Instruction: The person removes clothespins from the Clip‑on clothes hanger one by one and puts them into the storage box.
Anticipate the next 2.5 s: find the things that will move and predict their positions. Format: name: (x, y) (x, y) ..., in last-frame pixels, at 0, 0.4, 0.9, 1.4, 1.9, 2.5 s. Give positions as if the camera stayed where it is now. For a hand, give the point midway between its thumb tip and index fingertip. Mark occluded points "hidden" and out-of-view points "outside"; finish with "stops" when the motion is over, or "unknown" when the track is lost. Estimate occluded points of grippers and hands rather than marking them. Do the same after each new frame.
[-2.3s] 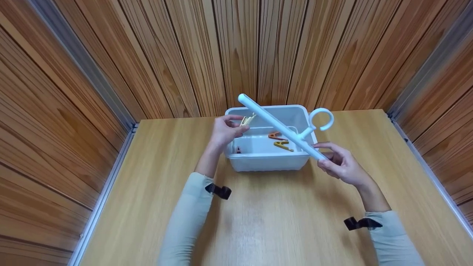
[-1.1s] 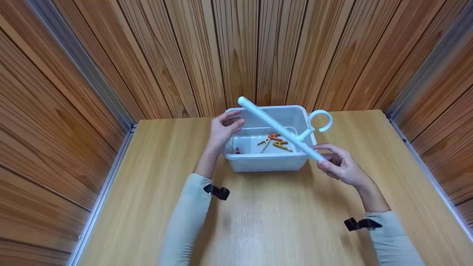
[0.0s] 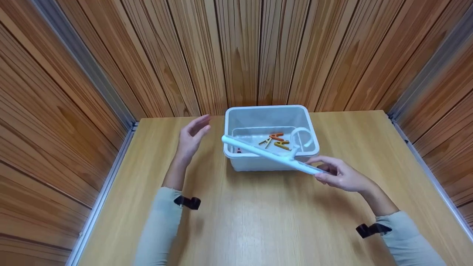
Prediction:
light blue clip-on hanger: (282, 160) (275, 171) (270, 187) (269, 200) stops
left hand: (212, 122) (205, 130) (204, 138) (202, 143) (208, 150) (202, 158)
right hand: (315, 171) (308, 179) (301, 191) (298, 201) stops

